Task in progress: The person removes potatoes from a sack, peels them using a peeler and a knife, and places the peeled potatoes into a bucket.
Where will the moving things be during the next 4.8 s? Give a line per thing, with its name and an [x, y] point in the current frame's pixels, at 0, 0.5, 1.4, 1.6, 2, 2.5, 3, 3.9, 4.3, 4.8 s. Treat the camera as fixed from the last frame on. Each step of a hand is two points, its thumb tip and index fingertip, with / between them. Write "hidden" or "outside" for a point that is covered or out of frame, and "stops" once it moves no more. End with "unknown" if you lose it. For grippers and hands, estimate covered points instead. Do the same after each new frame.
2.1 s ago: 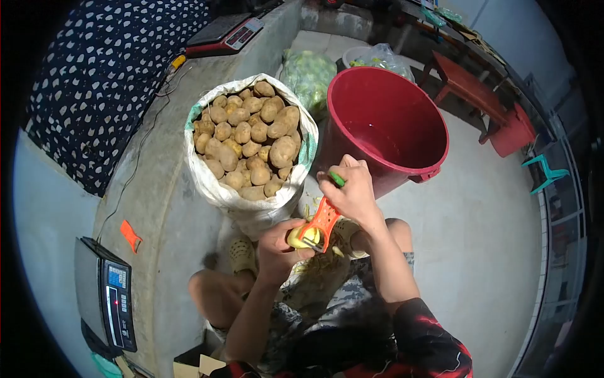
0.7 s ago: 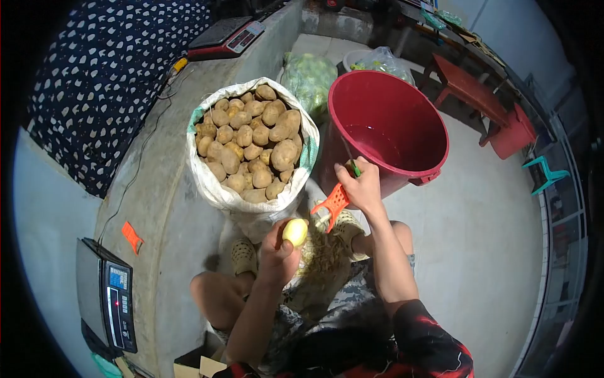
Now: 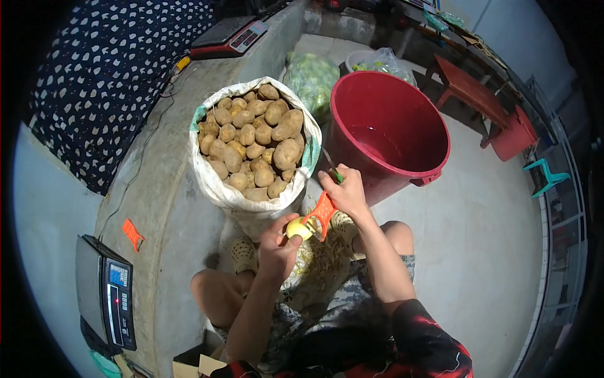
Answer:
orange peeler: [321, 214] [329, 200] [330, 218] [334, 207] [333, 205] [327, 207] [331, 200] [409, 181] [411, 182] [390, 182]
green-handled knife: [335, 170] [348, 164] [342, 173] [348, 165] [354, 166] [347, 166] [352, 163] [428, 160] [432, 160] [414, 156]
small round potato: [299, 230] [302, 233] [306, 234] [305, 234] [295, 230] [294, 223] [299, 231] [377, 145] hidden hidden
left hand: [301, 238]/[294, 214] [295, 244]/[298, 218] [302, 247]/[299, 220] [303, 248]/[300, 219] [276, 235]/[296, 218] [285, 225]/[293, 212] [281, 242]/[299, 218] [385, 151]/[374, 134] [365, 166]/[361, 147] [219, 141]/[217, 133]
right hand: [321, 175]/[332, 183] [335, 163]/[346, 171] [327, 180]/[340, 183] [334, 171]/[343, 177] [337, 168]/[346, 177] [333, 168]/[342, 180] [339, 165]/[346, 175] [416, 148]/[413, 160] [420, 149]/[417, 162] [399, 150]/[397, 164]

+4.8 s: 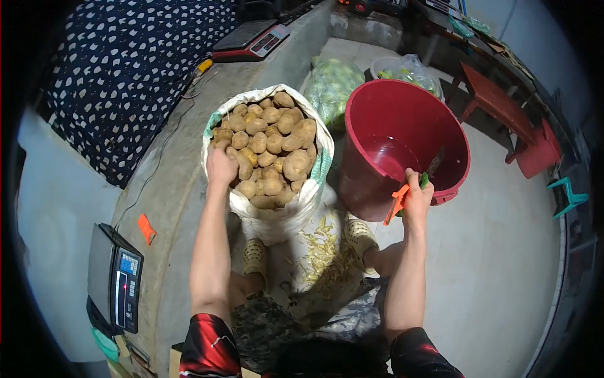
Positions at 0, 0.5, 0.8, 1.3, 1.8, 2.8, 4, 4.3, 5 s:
orange peeler: [397, 202] [385, 203] [362, 211] [328, 225] [324, 228] [323, 235] [328, 227] [320, 243] [328, 232]
green-handled knife: [426, 176] [415, 174] [389, 177] [347, 189] [343, 189] [339, 193] [345, 188] [338, 202] [350, 191]
oblong potato: [242, 165] [231, 161] [269, 198] [298, 225] [299, 231] [306, 242] [311, 256] [309, 249] [300, 247]
left hand: [229, 149]/[228, 141] [228, 164]/[223, 155] [256, 200]/[261, 190] [298, 242]/[288, 208] [302, 250]/[291, 214] [301, 262]/[305, 228] [305, 278]/[308, 236] [303, 274]/[304, 234] [292, 272]/[305, 233]
right hand: [410, 168]/[407, 184] [397, 168]/[397, 187] [372, 175]/[375, 193] [336, 189]/[344, 198] [331, 190]/[337, 201] [331, 191]/[331, 191] [334, 193]/[338, 193] [327, 202]/[336, 203] [334, 190]/[344, 198]

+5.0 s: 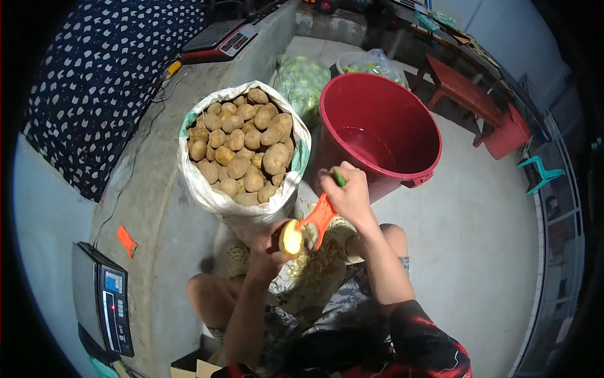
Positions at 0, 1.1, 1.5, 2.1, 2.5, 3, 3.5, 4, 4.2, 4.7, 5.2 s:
orange peeler: [319, 218] [314, 224] [322, 209] [309, 228] [314, 221] [322, 205] [314, 228] [335, 208] [322, 217] [329, 202] [312, 230]
green-handled knife: [337, 177] [333, 182] [340, 168] [324, 185] [331, 181] [339, 166] [330, 186] [346, 168] [331, 173] [343, 165] [328, 186]
oblong potato: [292, 238] [290, 237] [287, 233] [288, 233] [290, 233] [292, 236] [294, 238] [312, 232] [304, 229] [299, 243] [297, 236]
left hand: [292, 261]/[296, 222] [286, 254]/[289, 218] [280, 252]/[287, 215] [294, 255]/[287, 211] [293, 256]/[288, 213] [288, 258]/[292, 216] [300, 262]/[294, 218] [298, 252]/[295, 222] [299, 248]/[296, 214] [299, 268]/[300, 222] [300, 258]/[294, 219]
right hand: [322, 177]/[331, 184] [318, 180]/[328, 187] [326, 171]/[333, 181] [314, 186]/[326, 189] [318, 178]/[330, 182] [324, 171]/[332, 183] [314, 184]/[329, 185] [330, 172]/[339, 181] [319, 177]/[330, 184] [326, 170]/[335, 176] [312, 186]/[328, 187]

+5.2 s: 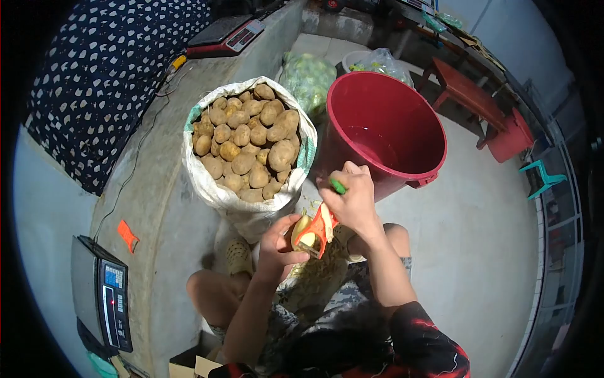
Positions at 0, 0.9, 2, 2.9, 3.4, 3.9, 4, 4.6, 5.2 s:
orange peeler: [318, 228] [327, 205] [338, 204] [331, 204] [318, 229] [331, 199] [326, 214] [324, 210] [317, 229]
green-handled knife: [335, 184] [347, 165] [351, 165] [350, 167] [337, 185] [351, 165] [346, 169] [341, 172] [337, 186]
left hand: [306, 256]/[300, 216] [289, 256]/[305, 217] [305, 269]/[306, 221] [305, 264]/[306, 218] [302, 261]/[299, 213] [298, 264]/[299, 216] [298, 261]/[299, 215] [299, 257]/[300, 216] [298, 252]/[297, 214]
right hand: [320, 183]/[335, 185] [331, 168]/[339, 181] [337, 171]/[347, 179] [336, 168]/[349, 173] [323, 178]/[338, 185] [335, 165]/[343, 175] [328, 172]/[338, 183] [324, 174]/[340, 180] [319, 186]/[334, 187]

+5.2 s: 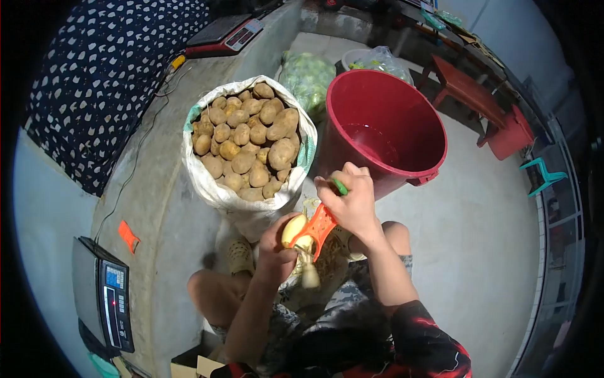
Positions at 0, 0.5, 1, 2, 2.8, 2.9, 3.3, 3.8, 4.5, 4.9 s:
orange peeler: [317, 228] [322, 213] [326, 205] [325, 218] [317, 225] [325, 204] [328, 199] [330, 197] [338, 199] [337, 196]
green-handled knife: [337, 184] [341, 175] [348, 165] [343, 170] [341, 182] [343, 164] [345, 163] [353, 162] [361, 159] [361, 160]
left hand: [299, 251]/[297, 212] [293, 256]/[295, 213] [292, 258]/[294, 214] [295, 255]/[293, 212] [291, 250]/[297, 213] [291, 253]/[300, 215] [285, 246]/[299, 214] [297, 253]/[302, 218] [305, 254]/[304, 218] [281, 253]/[297, 214]
right hand: [319, 184]/[334, 185] [326, 175]/[336, 180] [329, 167]/[339, 178] [326, 173]/[341, 185] [325, 182]/[340, 187] [329, 173]/[339, 181] [330, 165]/[340, 176] [336, 161]/[346, 175] [343, 162]/[354, 179] [343, 161]/[354, 177]

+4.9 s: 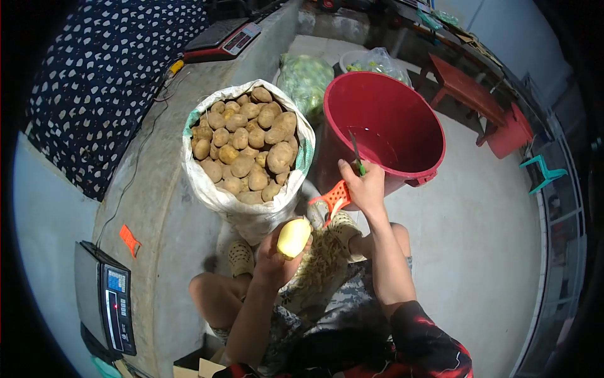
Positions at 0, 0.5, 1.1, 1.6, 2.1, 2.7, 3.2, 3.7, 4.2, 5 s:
orange peeler: [335, 198] [328, 200] [332, 200] [309, 213] [306, 230] [314, 212] [314, 207] [303, 225] [308, 214] [319, 202]
green-handled knife: [359, 162] [351, 167] [353, 162] [328, 178] [324, 190] [335, 173] [332, 170] [321, 186] [335, 176] [349, 169]
oblong potato: [293, 238] [290, 237] [289, 234] [286, 243] [288, 245] [262, 220] [286, 241] [283, 239] [275, 238] [275, 217]
left hand: [280, 255]/[295, 217] [273, 255]/[288, 216] [265, 237]/[290, 216] [280, 229]/[282, 231] [280, 229]/[285, 231] [250, 213]/[262, 212] [271, 227]/[278, 228] [268, 228]/[274, 228] [270, 227]/[276, 227] [270, 218]/[271, 208]
right hand: [341, 163]/[351, 179] [331, 164]/[342, 176] [335, 164]/[344, 180] [312, 181]/[323, 183] [305, 195]/[320, 197] [317, 176]/[329, 183] [317, 176]/[328, 183] [304, 187]/[319, 189] [313, 180]/[321, 184] [330, 168]/[337, 177]

